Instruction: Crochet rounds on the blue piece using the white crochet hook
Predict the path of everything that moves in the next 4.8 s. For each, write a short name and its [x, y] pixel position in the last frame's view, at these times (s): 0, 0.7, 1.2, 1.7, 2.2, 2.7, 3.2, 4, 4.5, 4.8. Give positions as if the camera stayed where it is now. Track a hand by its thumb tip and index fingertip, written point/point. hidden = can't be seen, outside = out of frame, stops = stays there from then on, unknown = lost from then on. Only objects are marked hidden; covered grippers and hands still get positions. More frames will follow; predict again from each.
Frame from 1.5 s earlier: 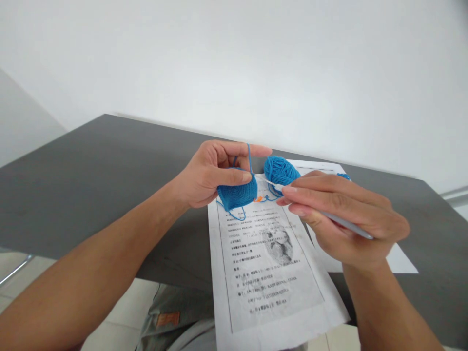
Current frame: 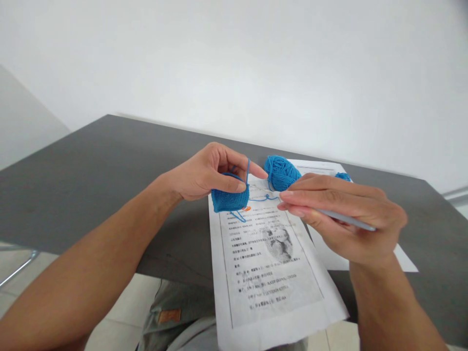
blue crochet piece: [230, 198] [232, 198] [233, 199] [247, 192] [253, 193] [257, 191] [256, 193] [252, 190] [252, 187] [250, 184]
white crochet hook: [320, 210] [319, 212] [322, 195] [293, 177] [297, 174] [300, 174] [304, 176] [317, 183] [319, 187] [316, 190]
left hand: [249, 199]/[266, 181] [254, 197]/[265, 182] [260, 200]/[266, 184] [274, 179]/[271, 168] [279, 185]/[277, 167] [275, 186]/[274, 142] [270, 185]/[272, 142] [265, 183]/[271, 145] [263, 179]/[269, 141] [262, 176]/[268, 140]
right hand: [288, 211]/[284, 198] [293, 211]/[283, 201] [310, 196]/[303, 184] [294, 173]/[287, 165] [299, 171]/[291, 163] [301, 172]/[292, 163] [300, 174]/[295, 165] [306, 185]/[302, 173] [295, 188]/[295, 172] [290, 191]/[289, 175]

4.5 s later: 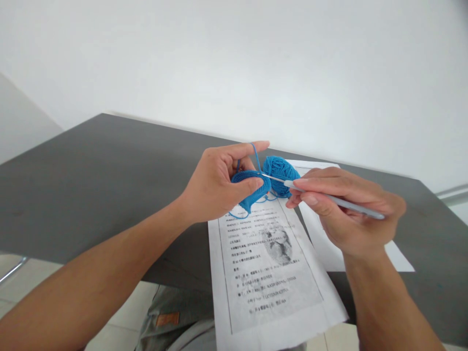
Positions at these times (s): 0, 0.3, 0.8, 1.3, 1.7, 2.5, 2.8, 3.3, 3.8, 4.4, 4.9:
blue crochet piece: [252, 193] [251, 189] [246, 176] [255, 185] [255, 186] [249, 186] [247, 190] [247, 186] [247, 181] [242, 188] [251, 192]
white crochet hook: [323, 196] [320, 198] [311, 194] [303, 196] [293, 198] [281, 206] [290, 210] [296, 209] [290, 205] [314, 213] [309, 184]
left hand: [264, 185]/[269, 145] [263, 182]/[268, 144] [255, 174]/[262, 140] [275, 179]/[276, 146] [274, 168]/[268, 142] [270, 163]/[265, 135] [270, 164]/[268, 136] [264, 162]/[264, 136] [265, 167]/[261, 135] [257, 184]/[267, 173] [271, 178]/[276, 146]
right hand: [297, 194]/[299, 181] [292, 198]/[293, 184] [285, 185]/[289, 175] [277, 191]/[283, 174] [272, 193]/[269, 172] [268, 200]/[262, 178] [271, 204]/[264, 187] [275, 203]/[271, 188] [276, 206]/[267, 188] [287, 207]/[276, 196] [311, 170]/[294, 173]

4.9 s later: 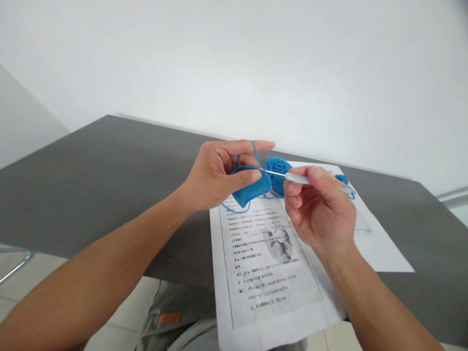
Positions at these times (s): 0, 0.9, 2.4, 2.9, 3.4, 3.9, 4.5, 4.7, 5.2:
blue crochet piece: [252, 189] [255, 187] [243, 192] [239, 193] stops
white crochet hook: [306, 181] [281, 199] [308, 198] [311, 199] [312, 201] [311, 203] [315, 195] stops
left hand: [270, 176]/[275, 146] [281, 168]/[274, 140] [264, 178]/[274, 159] [262, 182]/[272, 165] [258, 186]/[266, 175] [260, 187]/[266, 175] [261, 191]/[265, 179] stops
right hand: [308, 169]/[292, 172] [265, 195]/[262, 175] [288, 198]/[288, 182] [289, 201]/[291, 186] [289, 202]/[291, 188] [286, 208]/[287, 191] [298, 197]/[297, 186] stops

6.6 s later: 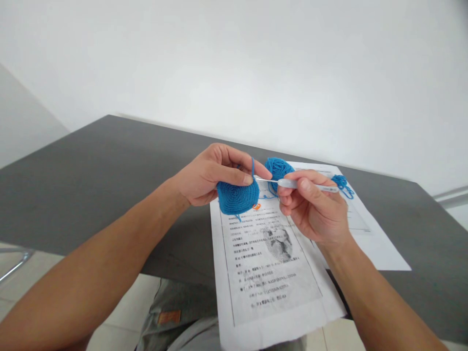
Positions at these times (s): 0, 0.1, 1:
left hand: [259, 184]/[269, 177] [259, 184]/[268, 178] [268, 177]/[274, 169]
right hand: [299, 182]/[289, 177] [300, 178]/[290, 177] [306, 173]/[289, 173]

